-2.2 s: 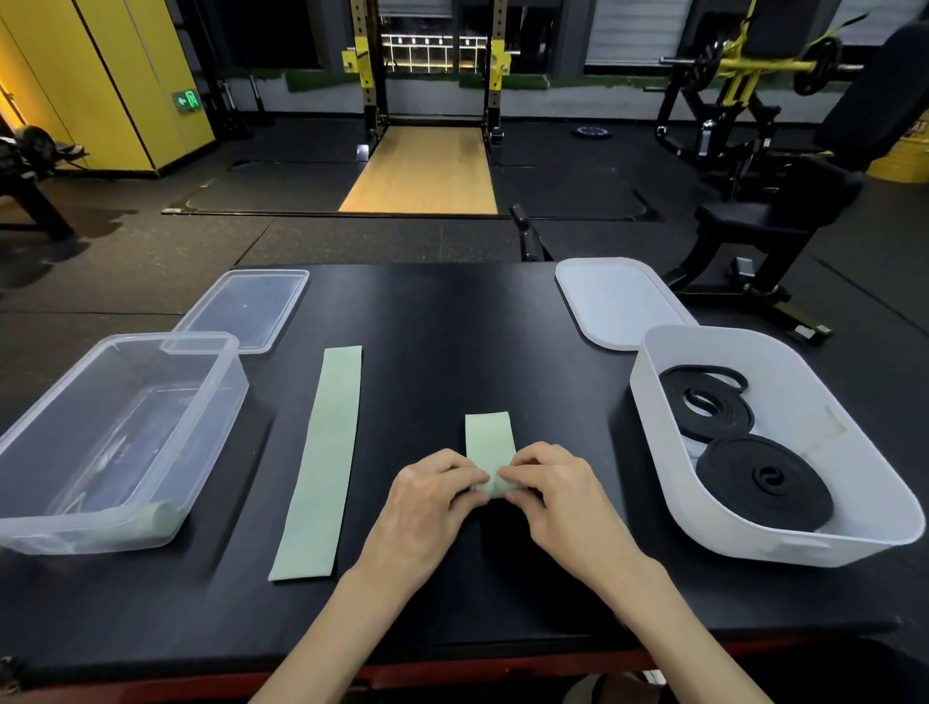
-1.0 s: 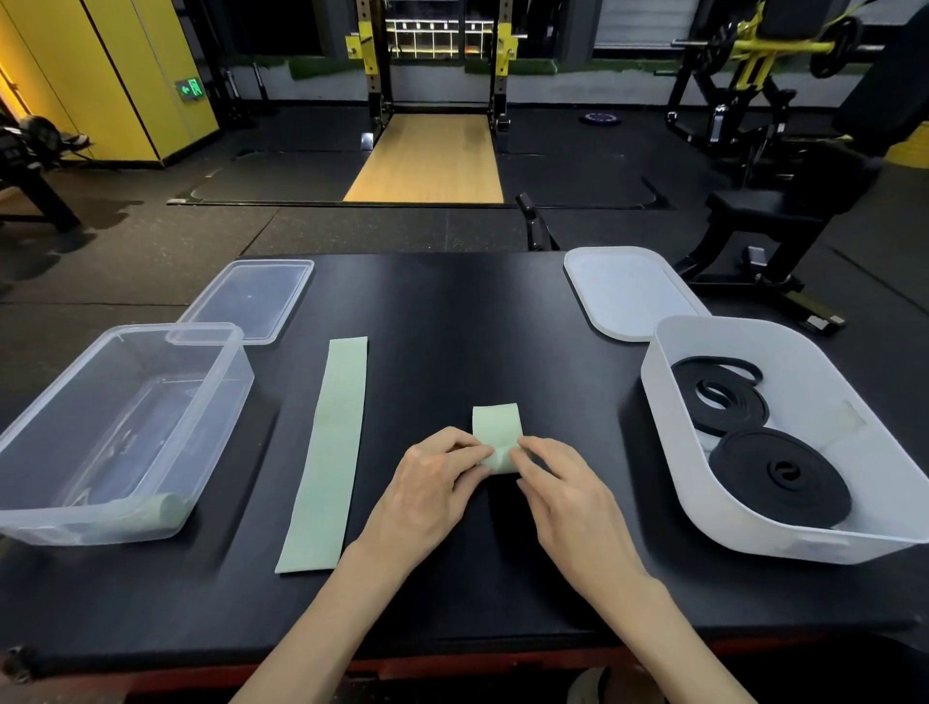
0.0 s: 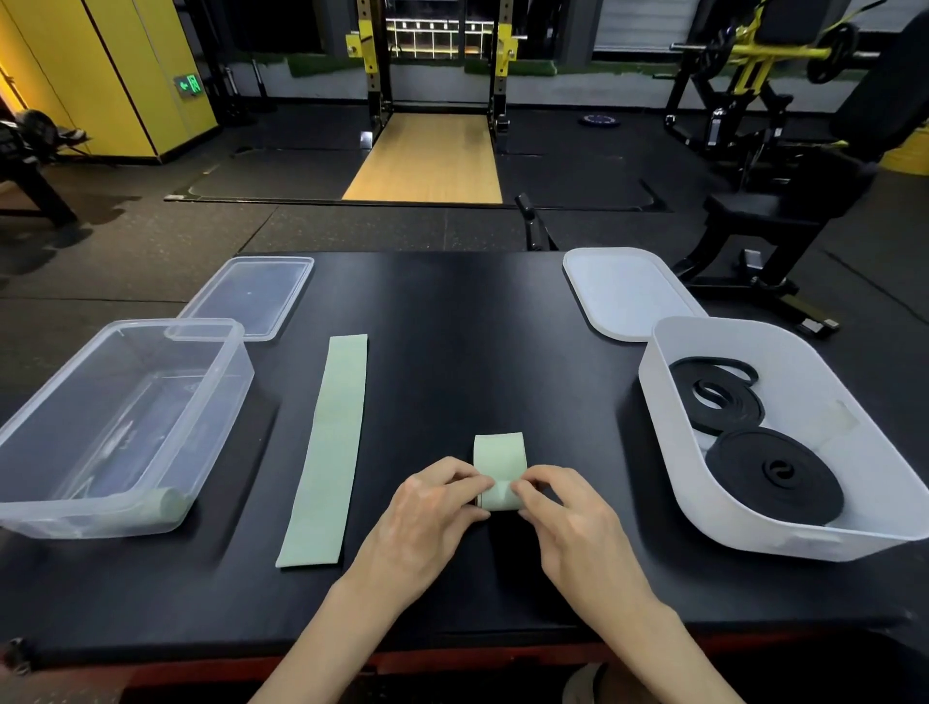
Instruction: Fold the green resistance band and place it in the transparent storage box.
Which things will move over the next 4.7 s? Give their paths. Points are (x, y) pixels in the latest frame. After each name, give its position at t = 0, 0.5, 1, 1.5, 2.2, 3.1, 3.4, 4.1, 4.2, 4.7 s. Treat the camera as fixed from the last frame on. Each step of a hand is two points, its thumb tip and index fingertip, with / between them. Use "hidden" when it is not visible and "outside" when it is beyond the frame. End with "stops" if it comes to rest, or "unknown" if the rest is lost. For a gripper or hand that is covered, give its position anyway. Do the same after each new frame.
light green resistance band: (499, 473) (500, 468) (498, 462) (499, 458) (496, 453) (494, 446) (498, 444) stops
left hand: (484, 513)/(494, 486) (492, 493)/(495, 478) (488, 476)/(493, 464) (489, 476)/(494, 462) (483, 469)/(487, 453) (480, 453)/(489, 439) (482, 446)/(491, 436) (481, 456)/(484, 439) stops
right hand: (536, 518)/(518, 490) (525, 501)/(509, 485) (522, 489)/(503, 476) (518, 488)/(508, 463) (520, 478)/(508, 457) (513, 463)/(500, 431) (514, 463)/(501, 423) (515, 442)/(517, 413) (532, 430)/(535, 434) (508, 427)/(502, 437)

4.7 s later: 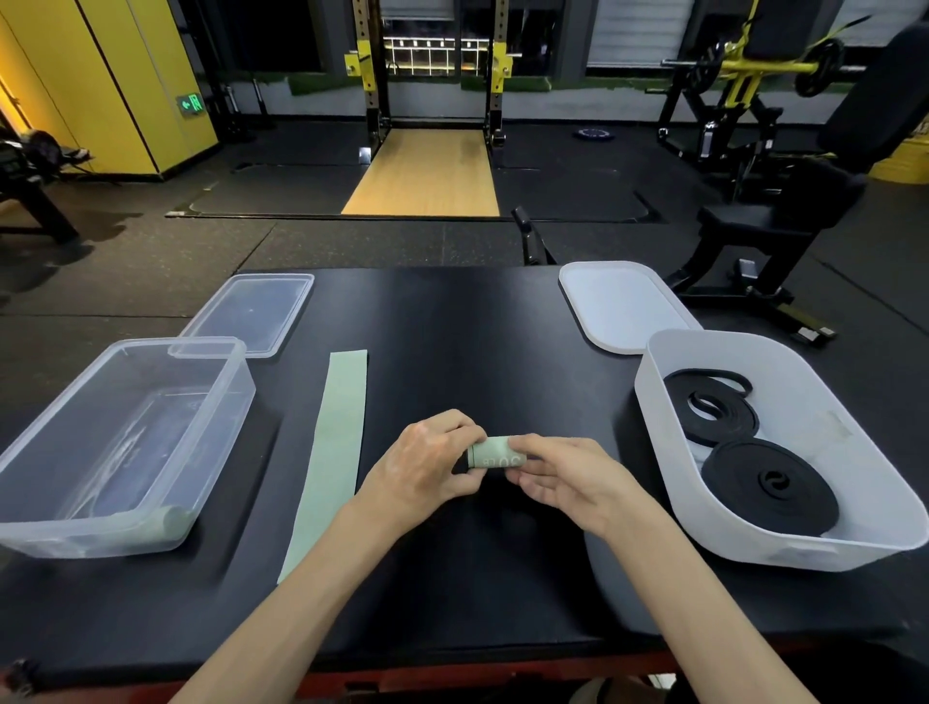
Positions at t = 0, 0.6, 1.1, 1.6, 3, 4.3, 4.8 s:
light green resistance band: (496, 453) (428, 443) (376, 458) (128, 429) (74, 532) stops
light green resistance band: (332, 459) (332, 459) (332, 459) (332, 459) (332, 459) (347, 453) (331, 438)
left hand: (477, 467)/(478, 449) (447, 454)/(455, 440) (390, 467)/(392, 455) (144, 439)/(154, 420) (60, 511)/(114, 500) (349, 456)/(320, 413) (350, 296)/(374, 304)
right hand: (506, 441)/(500, 451) (442, 443)/(441, 446) (392, 456)/(399, 447) (380, 459)/(395, 419) (379, 459)/(392, 419) (345, 352)/(359, 351) (359, 309)/(360, 308)

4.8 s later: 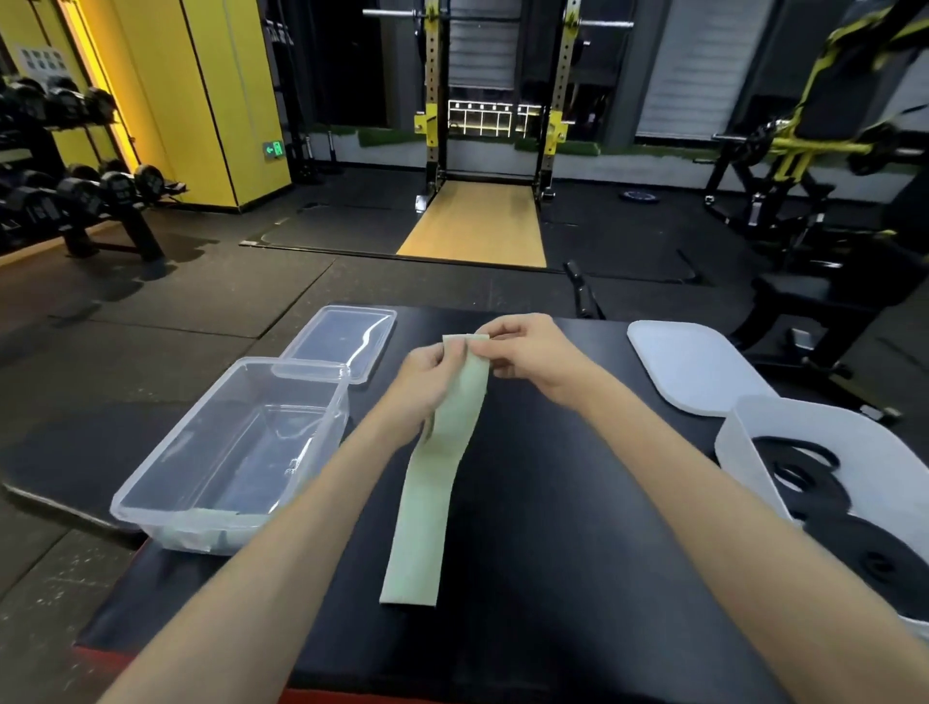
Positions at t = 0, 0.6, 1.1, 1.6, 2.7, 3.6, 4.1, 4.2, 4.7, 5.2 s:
light green resistance band: (434, 466) (542, 450) (535, 464) (539, 462) (545, 496) stops
left hand: (465, 336)/(482, 345) (539, 417)/(556, 419) (522, 462)/(520, 439) (529, 551)/(526, 536) (533, 578)/(534, 583) (542, 593)/(542, 585) (534, 576)/(540, 580) (527, 573)/(534, 581) (532, 565)/(532, 570) (534, 561)/(538, 563)
right hand: (471, 349)/(471, 348) (546, 349)/(548, 352) (541, 376)/(544, 369) (546, 488)/(543, 486) (564, 591)/(550, 593) (563, 580)/(545, 586) (561, 589)/(551, 586) (569, 595)/(553, 591) (566, 579)/(551, 585) (569, 571)/(557, 587)

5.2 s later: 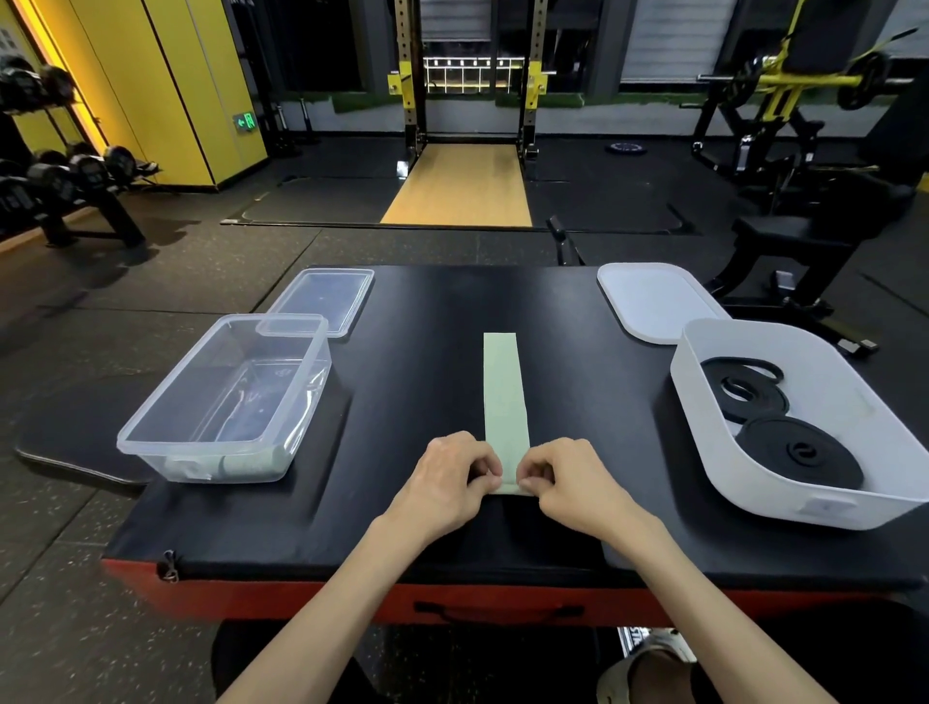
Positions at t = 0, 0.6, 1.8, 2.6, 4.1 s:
left hand: (498, 473)/(502, 473) (504, 485)/(510, 481) (494, 468)/(500, 471) (496, 468)/(498, 465) (494, 449)/(497, 455)
right hand: (530, 480)/(518, 491) (531, 481)/(521, 486) (521, 469)/(511, 468) (521, 465)/(513, 462) (526, 457)/(514, 454)

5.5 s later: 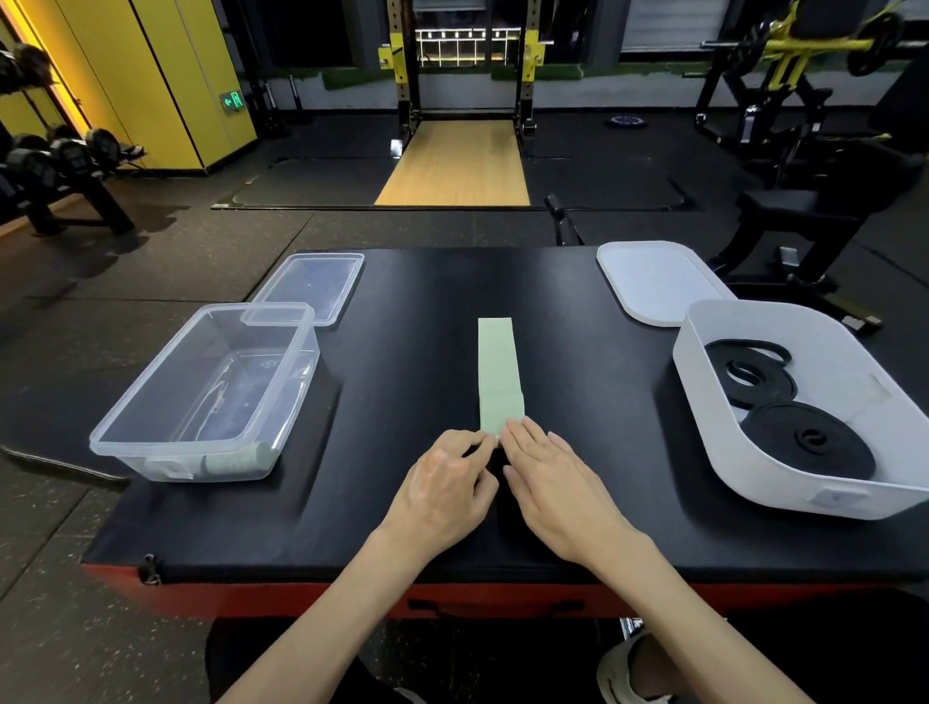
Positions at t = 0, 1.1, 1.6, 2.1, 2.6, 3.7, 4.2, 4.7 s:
light green resistance band: (499, 382) (498, 374) (498, 370) (499, 368) (498, 364) (509, 414) stops
left hand: (482, 466)/(493, 445) (482, 468)/(492, 427) (492, 454)/(500, 430) (490, 457)/(490, 408) (483, 454)/(489, 418) (485, 463)/(486, 477) (493, 453)/(490, 465) (504, 465)/(496, 471)
right hand: (508, 462)/(499, 426) (506, 438)/(504, 399) (505, 455)/(509, 421) (508, 456)/(497, 407) (506, 439)/(500, 399) (534, 483)/(525, 472) (535, 470)/(516, 458) (534, 461)/(517, 449)

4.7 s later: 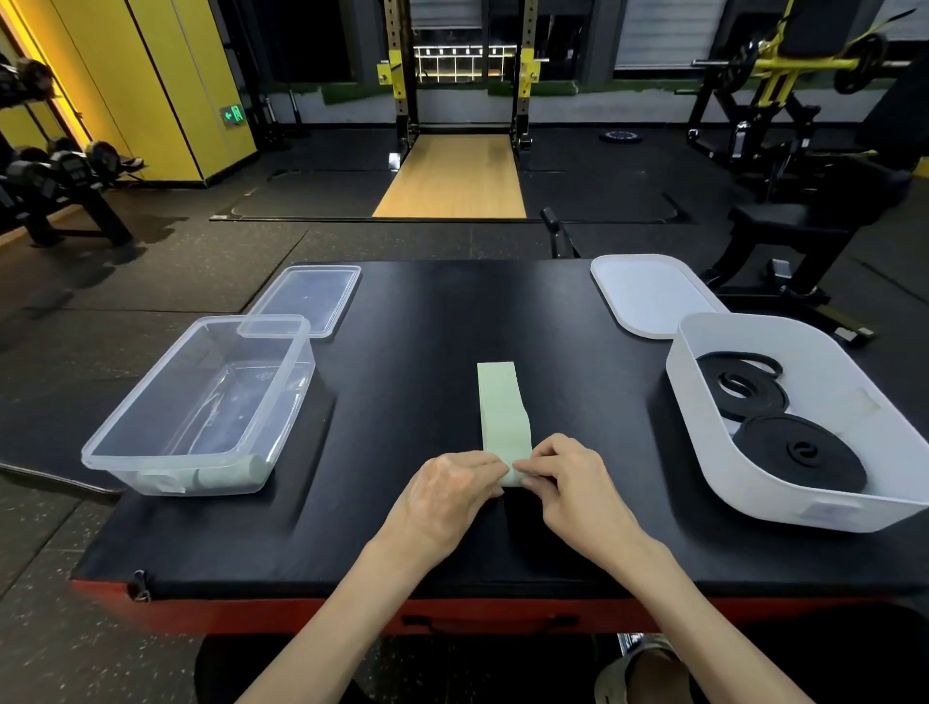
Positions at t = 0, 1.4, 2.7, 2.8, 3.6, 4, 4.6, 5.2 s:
light green resistance band: (504, 425) (503, 415) (502, 407) (503, 407) (507, 447) (507, 446) (507, 440) (506, 434)
left hand: (498, 478)/(490, 483) (498, 455)/(498, 444) (490, 439)/(497, 430) (491, 445)/(498, 427) (499, 493)/(504, 467) (501, 497)/(504, 475) (500, 480)/(504, 463) (502, 464)/(502, 446)
right hand: (528, 474)/(511, 462) (524, 468)/(511, 453) (523, 454)/(513, 432) (526, 451)/(513, 434) (533, 494)/(520, 470) (527, 510)/(525, 497) (526, 471)/(547, 484) (526, 462)/(510, 448)

